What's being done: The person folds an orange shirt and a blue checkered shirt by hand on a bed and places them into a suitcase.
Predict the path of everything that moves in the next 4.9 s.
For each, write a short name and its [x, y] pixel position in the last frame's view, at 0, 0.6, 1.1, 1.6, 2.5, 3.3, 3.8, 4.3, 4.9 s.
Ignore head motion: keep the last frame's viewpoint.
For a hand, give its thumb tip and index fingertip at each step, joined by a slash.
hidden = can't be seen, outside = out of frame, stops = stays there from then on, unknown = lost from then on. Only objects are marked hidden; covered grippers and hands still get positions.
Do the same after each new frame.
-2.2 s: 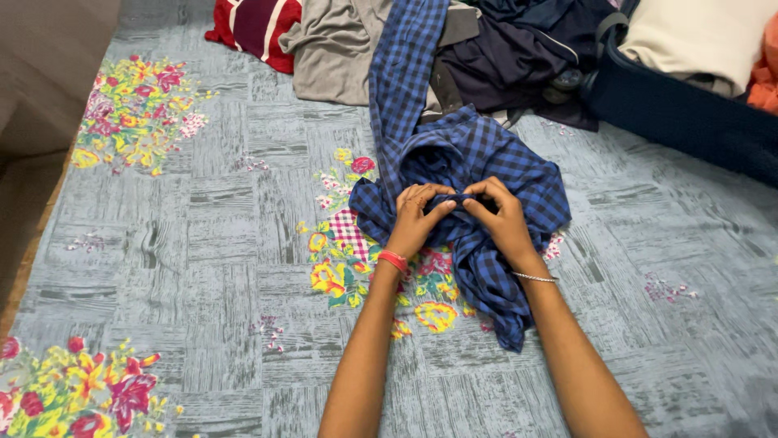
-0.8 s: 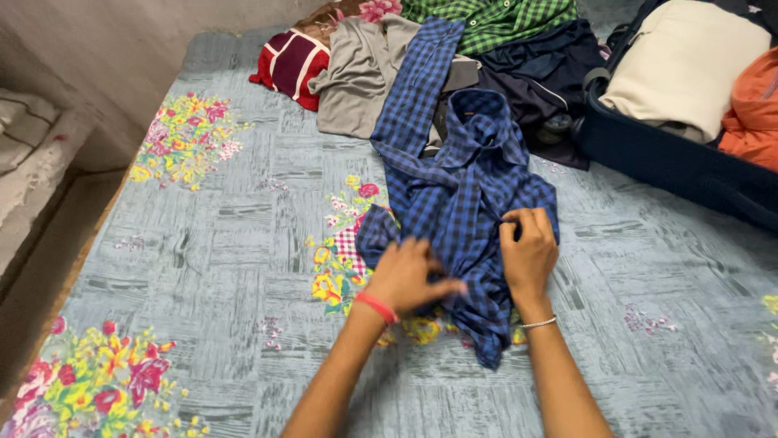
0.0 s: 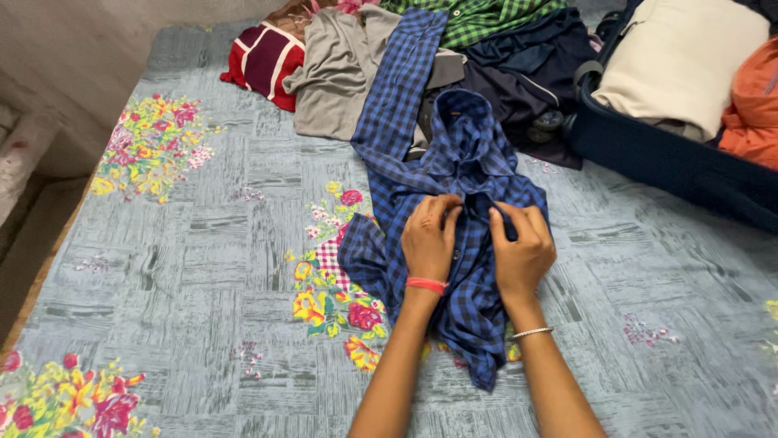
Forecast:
blue checkered shirt: [464, 213] [455, 205] [453, 204] [463, 207] [460, 212] [456, 207] [453, 207] [452, 203] [461, 211]
left hand: [459, 208]/[457, 204] [462, 228]/[470, 221] [468, 228]/[471, 218] [473, 226]/[475, 220] [464, 227]/[458, 217] [464, 227]/[466, 215] [466, 226]/[460, 221] [464, 224]/[467, 213] [450, 112]/[437, 112]
right hand: [492, 212]/[498, 206] [469, 183]/[480, 163] [501, 163]/[506, 156] [488, 222]/[494, 213] [475, 233]/[479, 224] [472, 232]/[478, 225] [477, 233]/[478, 226] [478, 232]/[476, 221] [499, 224]/[504, 213]

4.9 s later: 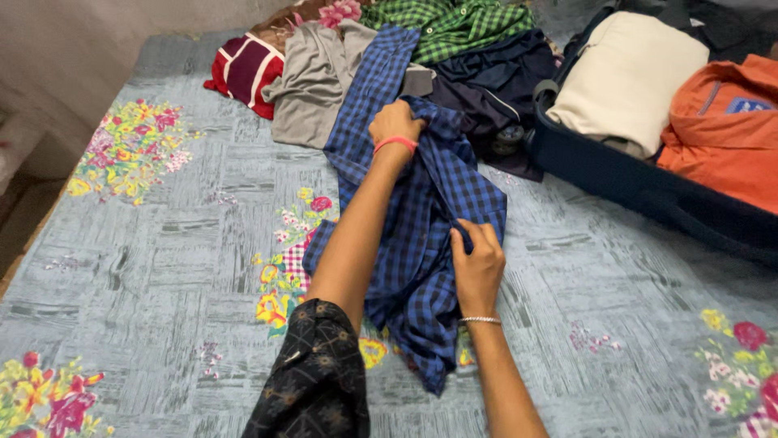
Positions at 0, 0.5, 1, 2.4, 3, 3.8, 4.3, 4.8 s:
blue checkered shirt: [425, 217] [421, 201] [419, 200] [420, 204] [414, 207] [411, 205] [422, 220] [425, 204]
left hand: [422, 122]/[410, 122] [424, 126]/[418, 104] [432, 215]/[429, 203] [431, 220]/[420, 201] [434, 225]/[434, 213] [424, 218]/[429, 209] [446, 174]/[428, 166] [408, 124]/[397, 114]
right hand: [454, 230]/[459, 220] [445, 229]/[451, 220] [455, 229]/[453, 214] [438, 228]/[443, 219] [442, 228]/[445, 225] [438, 236]/[437, 225] [447, 226]/[450, 216] [460, 217]/[470, 219]

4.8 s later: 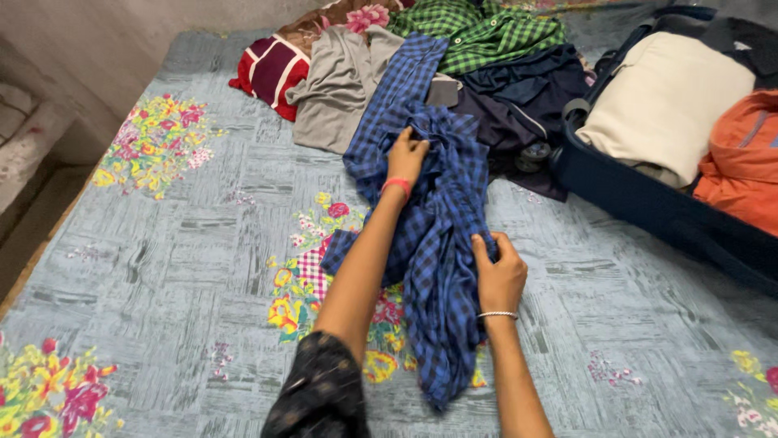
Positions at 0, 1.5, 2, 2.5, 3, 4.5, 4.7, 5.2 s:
blue checkered shirt: [440, 219] [421, 226] [428, 220] [429, 224] [427, 226] [423, 228] [426, 227] [437, 217]
left hand: [427, 137]/[417, 126] [414, 251]/[419, 240] [426, 248]/[424, 244] [437, 260]/[439, 253] [432, 258]/[429, 247] [435, 262]/[442, 247] [435, 258]/[445, 247] [432, 195]/[436, 188]
right hand: [477, 236]/[486, 238] [477, 262]/[467, 237] [463, 252]/[469, 248] [453, 256]/[455, 249] [445, 262]/[445, 254] [447, 264]/[452, 258] [448, 264]/[450, 258] [457, 262]/[466, 259]

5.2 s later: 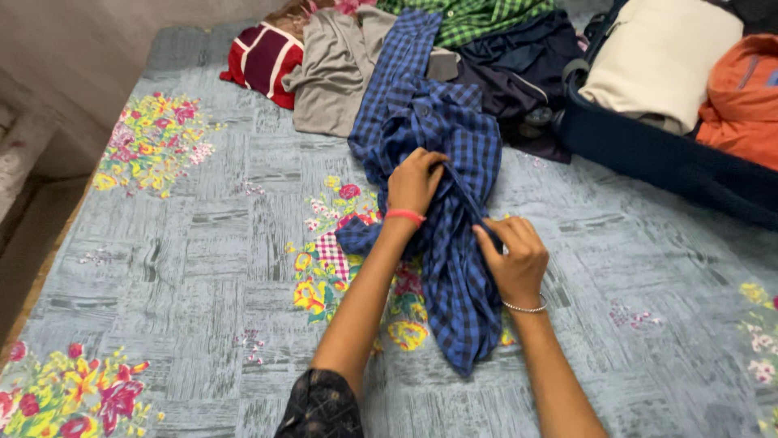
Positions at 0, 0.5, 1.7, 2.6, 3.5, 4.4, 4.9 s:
blue checkered shirt: [450, 189] [442, 174] [432, 189] [432, 187] [431, 187] [437, 171] [432, 176]
left hand: [442, 168]/[444, 161] [411, 173]/[410, 141] [440, 234]/[432, 224] [442, 232]/[437, 215] [446, 235]/[445, 220] [444, 156]/[444, 139] [378, 209]/[368, 191]
right hand: [476, 229]/[484, 224] [465, 225]/[469, 219] [464, 229]/[468, 221] [450, 238]/[455, 228] [456, 237]/[461, 232] [463, 225]/[469, 213] [479, 212]/[487, 213]

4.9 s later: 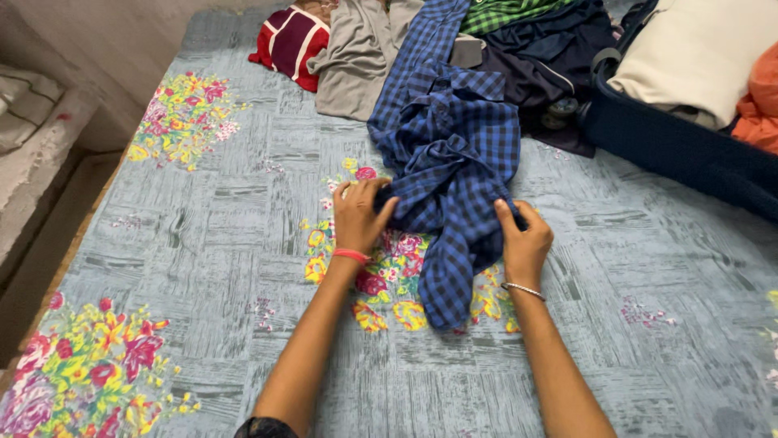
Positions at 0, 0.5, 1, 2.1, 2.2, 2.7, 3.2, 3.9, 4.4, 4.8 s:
blue checkered shirt: [452, 164] [447, 158] [453, 160] [448, 158] [448, 159] [447, 158] [451, 155] [464, 154] [429, 201] [416, 125]
left hand: [397, 196]/[387, 178] [444, 229]/[444, 220] [469, 231]/[466, 225] [456, 228]/[468, 210] [453, 225]/[461, 211] [455, 227]/[456, 212] [444, 220]/[442, 210] [470, 136]/[437, 87] [384, 205]/[384, 191] [320, 115]/[291, 95]
right hand: [498, 202]/[507, 204] [478, 215]/[485, 211] [476, 228]/[481, 221] [468, 231]/[475, 223] [467, 231]/[472, 223] [466, 233]/[472, 228] [471, 223]/[480, 224] [439, 245]/[475, 182] [457, 234]/[461, 207] [544, 103]/[532, 85]

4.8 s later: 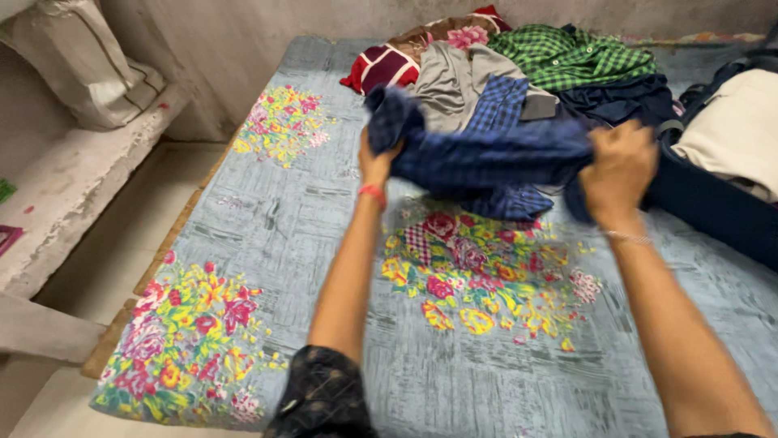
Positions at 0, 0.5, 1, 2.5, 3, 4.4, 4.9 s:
blue checkered shirt: [486, 161] [454, 221] [469, 224] [455, 242] [444, 238] [403, 194] [417, 198]
left hand: [403, 139]/[381, 119] [340, 230]/[314, 203] [445, 177]/[432, 157] [400, 238]/[409, 234] [316, 207]/[305, 209] [344, 194]/[343, 182] [452, 253]/[446, 226]
right hand: [604, 160]/[596, 143] [572, 289]/[578, 246] [494, 256]/[513, 233] [530, 252]/[529, 240] [539, 246]/[539, 225] [468, 182]/[475, 168] [517, 215]/[530, 214]

